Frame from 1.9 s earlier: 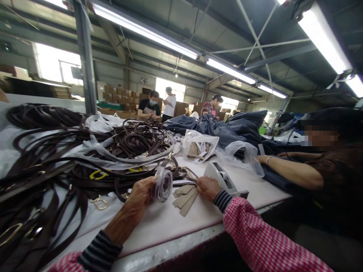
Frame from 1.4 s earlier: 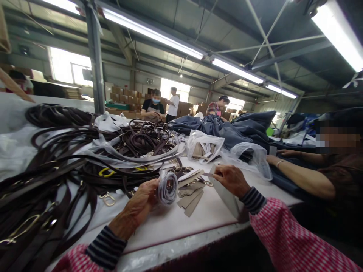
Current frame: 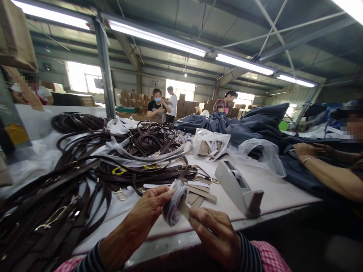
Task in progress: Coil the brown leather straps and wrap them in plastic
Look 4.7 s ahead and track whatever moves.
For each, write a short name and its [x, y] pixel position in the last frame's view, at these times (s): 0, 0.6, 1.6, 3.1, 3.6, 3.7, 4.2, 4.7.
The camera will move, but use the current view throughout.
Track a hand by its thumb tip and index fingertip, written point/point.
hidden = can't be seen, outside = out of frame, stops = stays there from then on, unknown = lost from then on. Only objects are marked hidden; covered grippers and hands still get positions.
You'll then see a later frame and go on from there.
brown leather strap in plastic sleeve: [175, 202] [173, 204] [166, 205] [168, 193] [174, 196] [176, 195] [175, 185] [173, 184]
beige and white paper strip: [185, 209] hidden hidden [172, 191] [180, 197] [182, 196] [179, 184] [177, 182]
piece of clear tape: hidden hidden hidden hidden hidden hidden [262, 191] [262, 213]
left hand: [180, 192]/[178, 199] [176, 215]/[180, 219] [172, 215]/[172, 205] [173, 193]/[172, 198] [178, 198]/[178, 194] [181, 197]/[181, 192] [179, 185]/[177, 182] [177, 183]/[176, 181]
right hand: [198, 228]/[186, 225] [177, 220]/[176, 226] [169, 217]/[175, 217] [186, 205]/[177, 183] [256, 185]/[259, 194] [254, 186]/[256, 194] [265, 193]/[268, 199] [255, 209]/[264, 219]

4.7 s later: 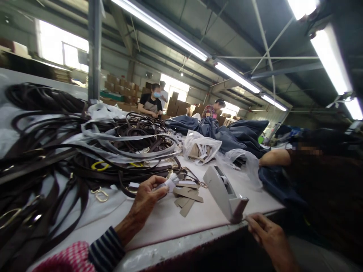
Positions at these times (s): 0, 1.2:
right hand: [240, 213]/[246, 223] [170, 194]/[169, 191]

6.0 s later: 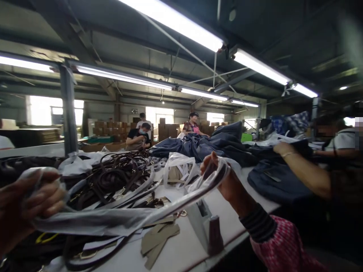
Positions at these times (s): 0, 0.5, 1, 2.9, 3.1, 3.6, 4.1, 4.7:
brown leather strap in plastic sleeve: [133, 219] [268, 210] [260, 221] outside outside outside [201, 266] [207, 265]
right hand: [213, 152]/[206, 164] [251, 187]/[235, 193] [250, 211]/[227, 205] outside outside [211, 263]/[200, 255] [215, 241]/[204, 232] [210, 244]/[203, 241]

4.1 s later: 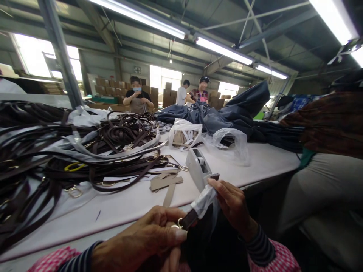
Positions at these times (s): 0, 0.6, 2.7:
left hand: [190, 236]/[199, 238] [189, 251]/[195, 268] unknown
right hand: [216, 190]/[207, 182] [211, 191]/[204, 188] unknown

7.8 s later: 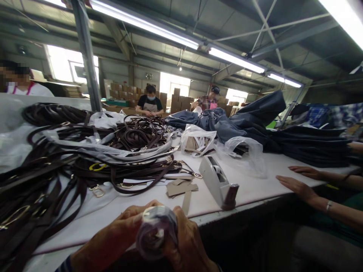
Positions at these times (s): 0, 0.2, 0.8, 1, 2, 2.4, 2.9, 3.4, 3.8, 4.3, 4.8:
brown leather strap in plastic sleeve: [157, 231] [157, 227] [146, 217] [146, 214] [152, 210] [149, 202] [141, 193] [145, 188] [155, 192] [158, 205] [155, 211]
beige and white paper strip: [187, 201] [187, 201] [187, 201] [187, 201] [187, 201] [186, 202] [185, 204] [186, 199] [168, 219] [174, 220] [168, 232]
right hand: [163, 237]/[164, 226] [164, 226]/[160, 228] [158, 226]/[150, 208] [155, 221]/[154, 218] [154, 221]/[152, 213] [187, 191]/[184, 188] [184, 189]/[183, 193] [190, 183]/[187, 185] [165, 226]/[164, 227] [172, 207]/[166, 211] [168, 211]/[160, 203]

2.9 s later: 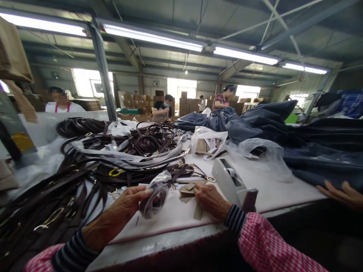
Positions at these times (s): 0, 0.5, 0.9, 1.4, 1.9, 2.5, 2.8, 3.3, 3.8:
brown leather strap in plastic sleeve: [155, 198] [158, 193] [168, 197] [171, 211] [169, 217] [163, 227] [163, 227] [169, 212] [165, 208]
beige and white paper strip: [199, 209] [199, 204] [182, 227] [189, 227] [183, 239] [181, 239] [182, 241] [183, 240] hidden
left hand: [157, 190]/[159, 198] [158, 191]/[161, 195] [162, 192]/[170, 192] [170, 217]/[173, 222] [170, 227]/[171, 227] [171, 214]/[166, 227] [171, 216]/[168, 227] [173, 223]/[171, 220] unknown
right hand: [197, 194]/[196, 198] [203, 187]/[200, 190] [180, 233]/[178, 234] [185, 213]/[180, 217] [182, 217]/[173, 209] [177, 220]/[167, 209] [179, 220]/[167, 208] [184, 221]/[174, 214] [173, 216]/[169, 212]

